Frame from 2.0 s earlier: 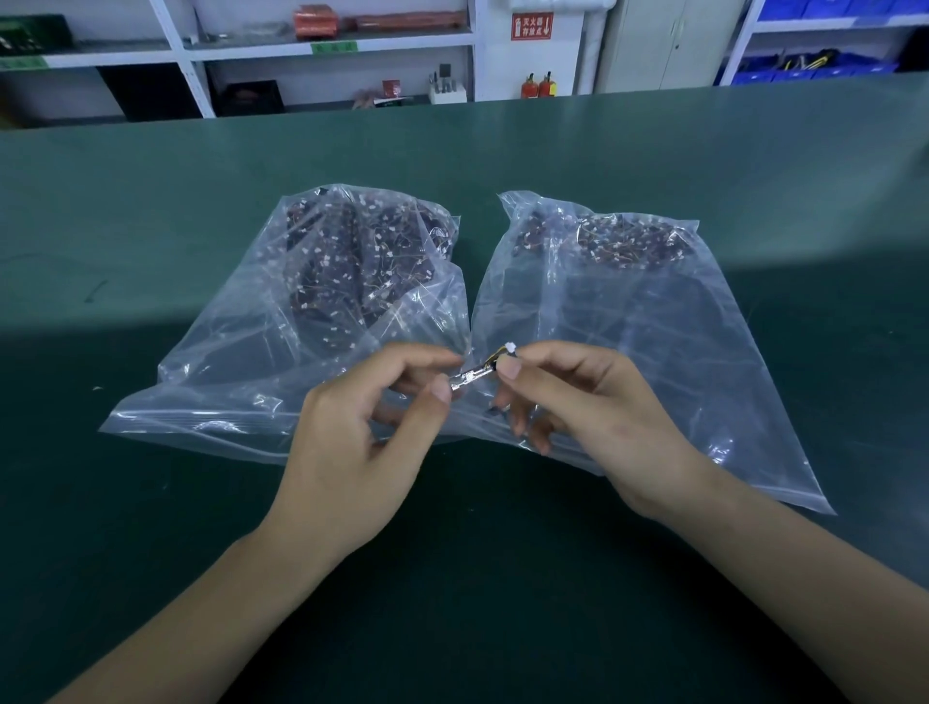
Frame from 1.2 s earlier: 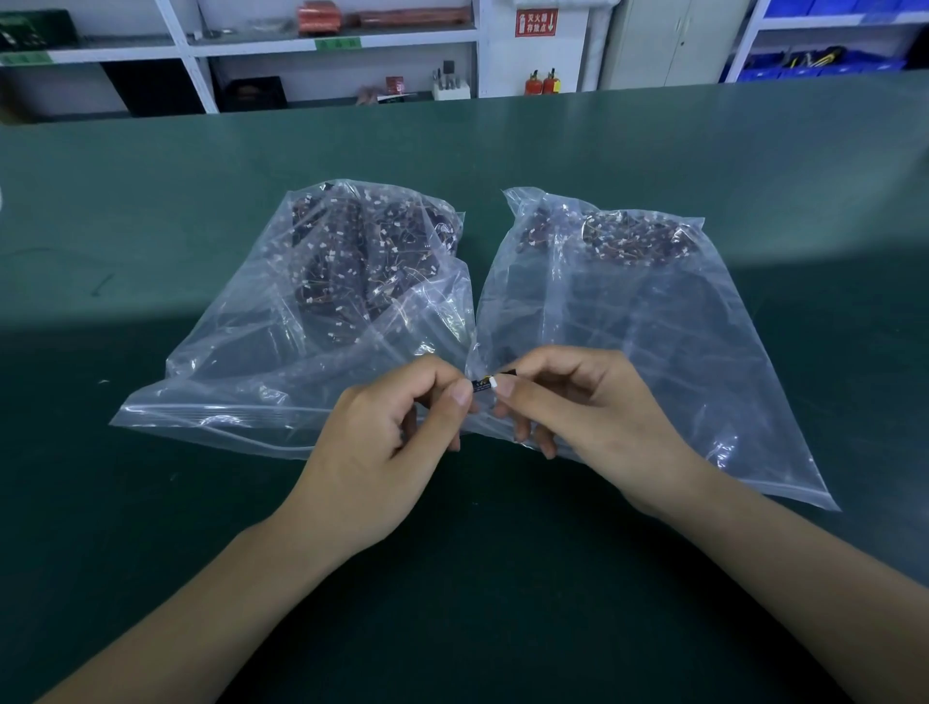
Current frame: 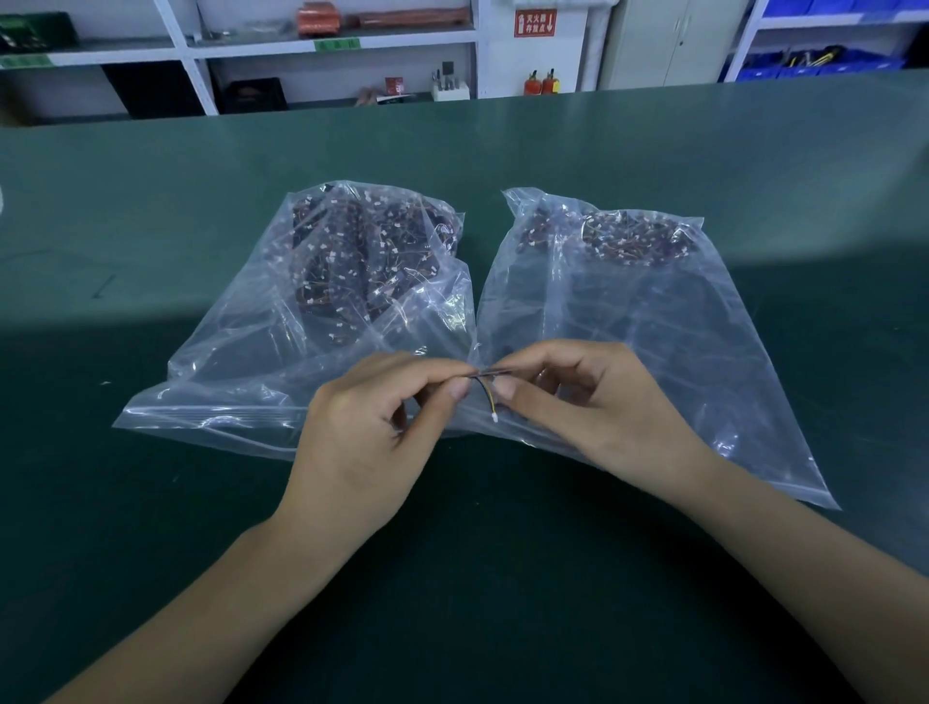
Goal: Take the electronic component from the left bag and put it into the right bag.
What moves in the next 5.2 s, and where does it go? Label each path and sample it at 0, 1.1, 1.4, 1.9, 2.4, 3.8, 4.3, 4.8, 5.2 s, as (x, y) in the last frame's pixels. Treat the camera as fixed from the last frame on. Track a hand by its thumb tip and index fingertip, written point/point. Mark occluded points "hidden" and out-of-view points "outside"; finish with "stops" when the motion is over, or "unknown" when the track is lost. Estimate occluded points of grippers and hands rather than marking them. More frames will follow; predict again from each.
small black circuit board with wire: (483, 375) (503, 389) (512, 386) (497, 399) stops
left hand: (450, 382)/(466, 372) (470, 383)/(483, 377) (485, 372)/(473, 386) (487, 422)/(452, 424) (351, 448)/(361, 415) (361, 324)/(359, 328) unknown
right hand: (501, 391)/(491, 385) (540, 374)/(519, 369) (537, 372)/(515, 364) (530, 393)/(511, 386) (546, 373)/(519, 361) (528, 393)/(515, 391) (524, 398)/(510, 394) stops

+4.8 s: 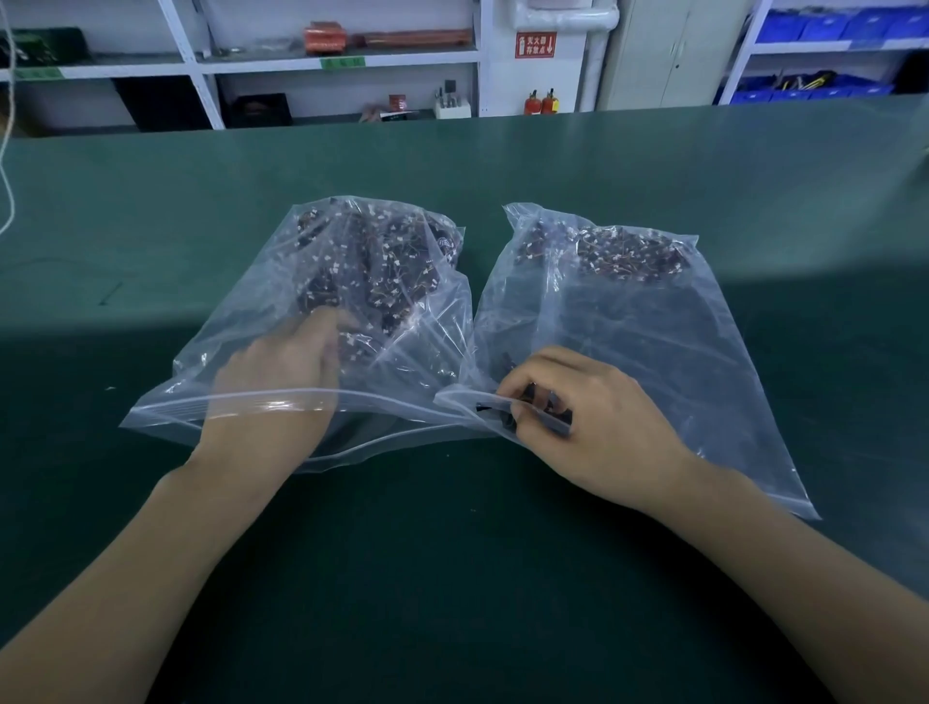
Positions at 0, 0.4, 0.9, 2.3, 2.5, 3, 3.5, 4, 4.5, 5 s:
small black circuit board with wire: hidden (364, 378) (392, 436) (482, 365) (485, 374) (484, 390) (489, 389) (490, 379) (501, 393) (509, 395)
left hand: (345, 353)/(358, 348) (377, 392)/(389, 378) (421, 446)/(394, 453) (437, 341)/(486, 352) (459, 365)/(469, 378) (471, 382)/(475, 402) (476, 385)/(479, 405) (465, 378)/(478, 386) (467, 386)/(469, 378) (486, 386)/(484, 393)
right hand: (520, 409)/(506, 408) (521, 407)/(508, 407) (521, 410)/(507, 408) (516, 369)/(506, 377) (513, 376)/(502, 388) (502, 390)/(499, 402) (503, 393)/(505, 406) (516, 380)/(508, 391) (531, 437)/(522, 401) (541, 373)/(529, 369)

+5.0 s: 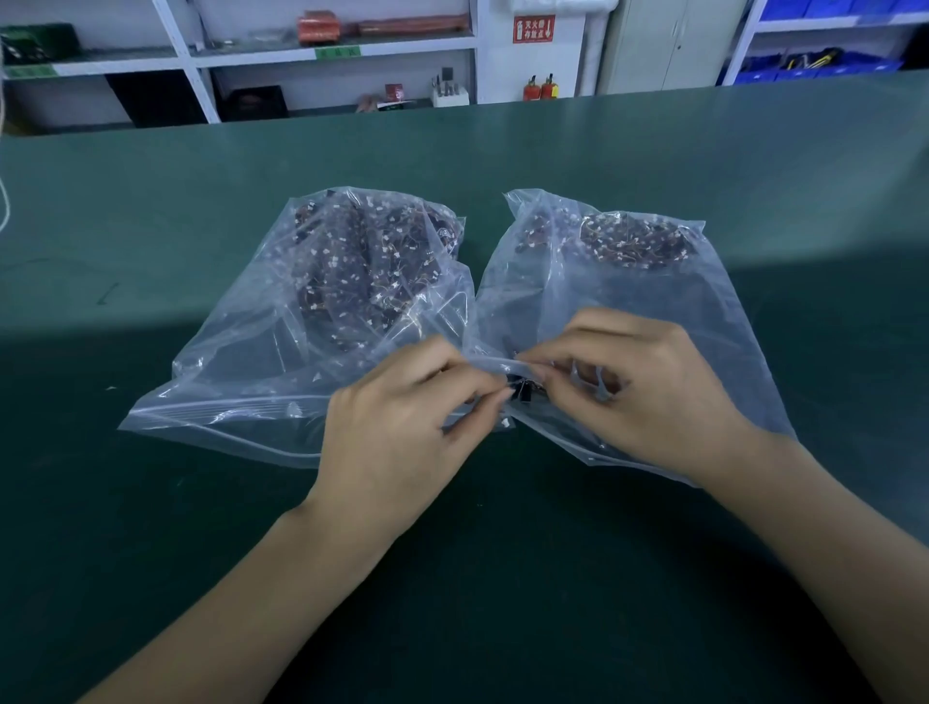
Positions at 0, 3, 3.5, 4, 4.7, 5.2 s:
small black circuit board with wire: hidden hidden hidden hidden (475, 428) (503, 412)
clear zip bag full of components: (337, 324) hidden hidden (297, 315) (292, 323) (292, 323)
right hand: (545, 364)/(533, 361) (543, 376)/(534, 377) (526, 401)/(518, 398) (524, 399)/(516, 398) (486, 417)/(475, 423) (507, 393)/(499, 381)

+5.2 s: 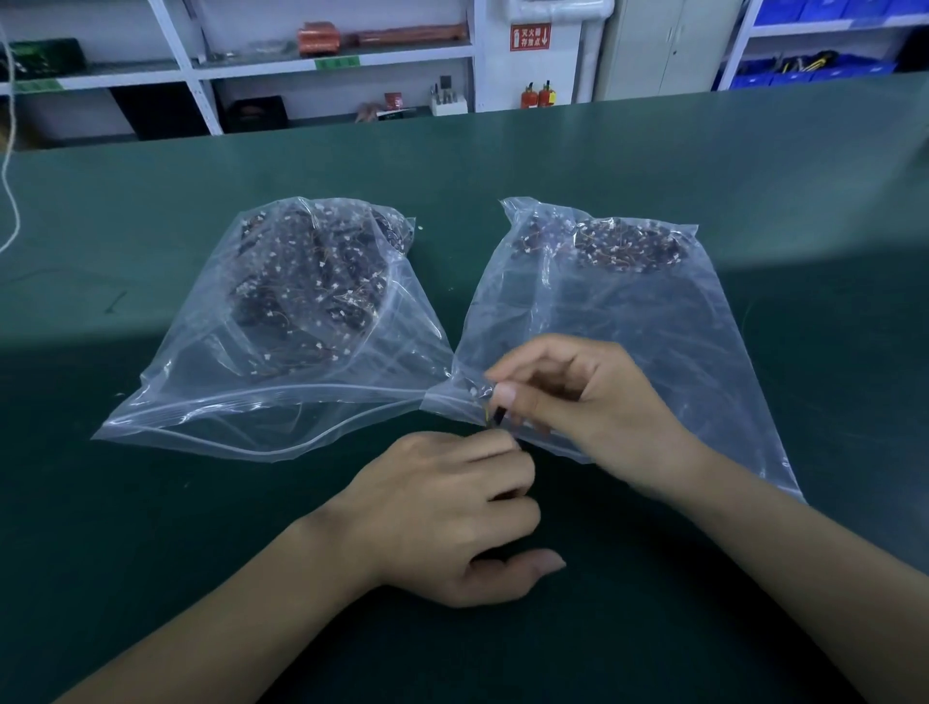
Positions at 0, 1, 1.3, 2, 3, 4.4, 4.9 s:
small black circuit board with wire: (498, 412) (473, 400) (470, 397) (470, 402) (459, 362) (497, 397) (497, 397)
left hand: (556, 528)/(492, 519) (457, 405)/(448, 437) (444, 403)/(449, 427) (449, 409)/(448, 431) (421, 369)/(440, 348) (404, 403)/(346, 445) (292, 368)/(301, 353)
right hand: (502, 393)/(494, 383) (489, 401)/(481, 377) (487, 405)/(478, 402) (488, 406)/(480, 408) (509, 436)/(505, 388) (527, 379)/(524, 385) (527, 380)/(525, 388)

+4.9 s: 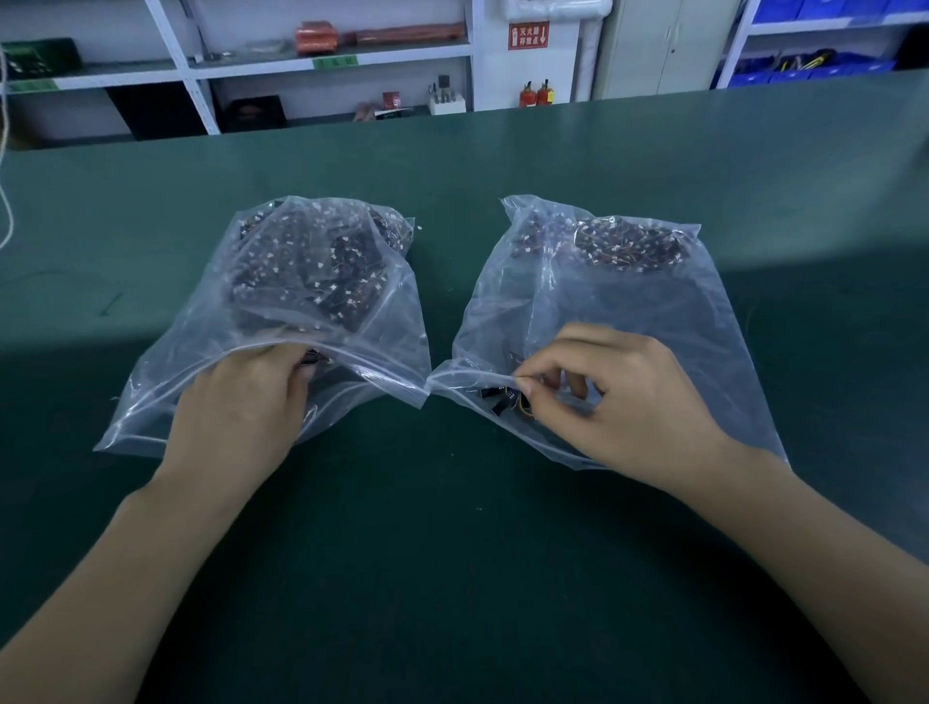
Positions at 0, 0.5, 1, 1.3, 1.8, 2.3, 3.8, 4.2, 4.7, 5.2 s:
small black circuit board with wire: hidden (311, 365) (344, 394) (378, 389) (453, 460) (466, 442) (478, 410) stops
left hand: (291, 370)/(300, 355) (314, 367)/(321, 358) (374, 371)/(378, 364) (393, 398)/(389, 368) (480, 477)/(482, 437) (479, 463)/(478, 416) (464, 413)/(470, 411) (451, 407)/(458, 409) (450, 403)/(457, 415) (456, 410)/(454, 429)
right hand: (530, 383)/(528, 390) (528, 383)/(526, 390) (527, 386)/(525, 391) (528, 386)/(526, 392) (517, 402)/(512, 396) (505, 412)/(492, 395) (497, 404)/(502, 410) (495, 401)/(498, 410) (499, 405)/(494, 414) (499, 411)/(495, 422)

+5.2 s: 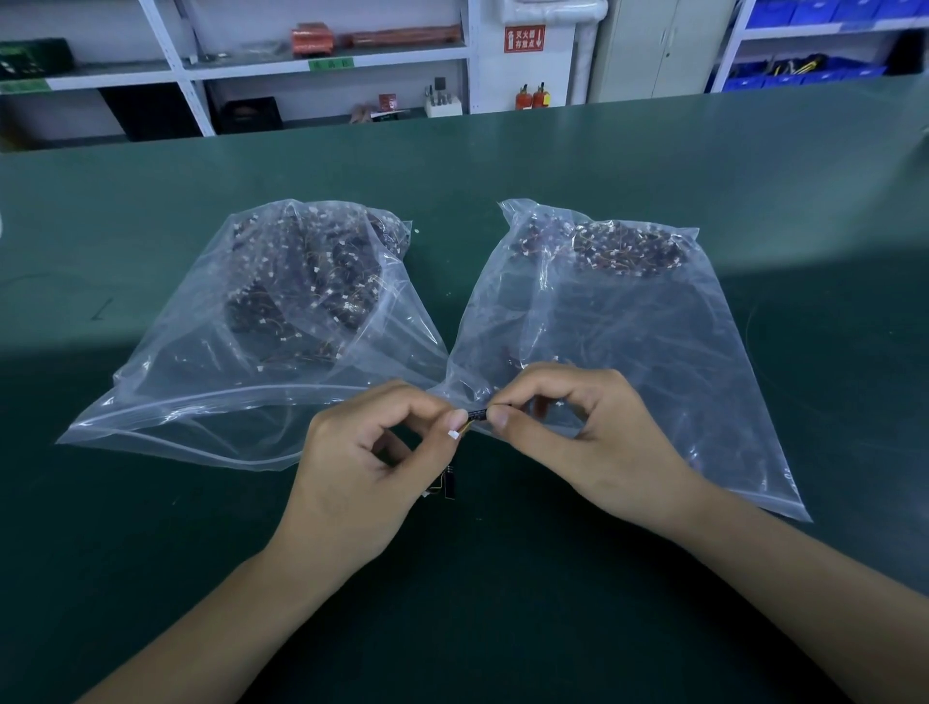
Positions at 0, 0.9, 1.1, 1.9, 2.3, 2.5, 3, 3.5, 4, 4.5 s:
small black circuit board with wire: (478, 415) (477, 416) (475, 409) (458, 402) (495, 398) (509, 408) hidden hidden hidden hidden
small black circuit board with wire: (449, 483) (449, 483) (449, 483) (449, 483) (449, 483) (449, 483) (449, 483) (483, 483) (472, 422) (473, 428)
left hand: (454, 418)/(453, 438) (456, 414)/(461, 436) (448, 403)/(465, 419) (435, 401)/(444, 393) (474, 403)/(482, 399) (495, 427)/(495, 401) (465, 490)/(399, 483) (465, 491)/(454, 489) (438, 409)/(439, 418) (453, 425)/(449, 442)
right hand: (498, 419)/(495, 431) (499, 420)/(499, 433) (499, 412)/(498, 423) (523, 431)/(519, 419) (529, 389)/(515, 388) (527, 390)/(513, 389) (496, 443)/(494, 419) (499, 411)/(497, 401) (497, 414)/(500, 431) (494, 424)/(490, 425)

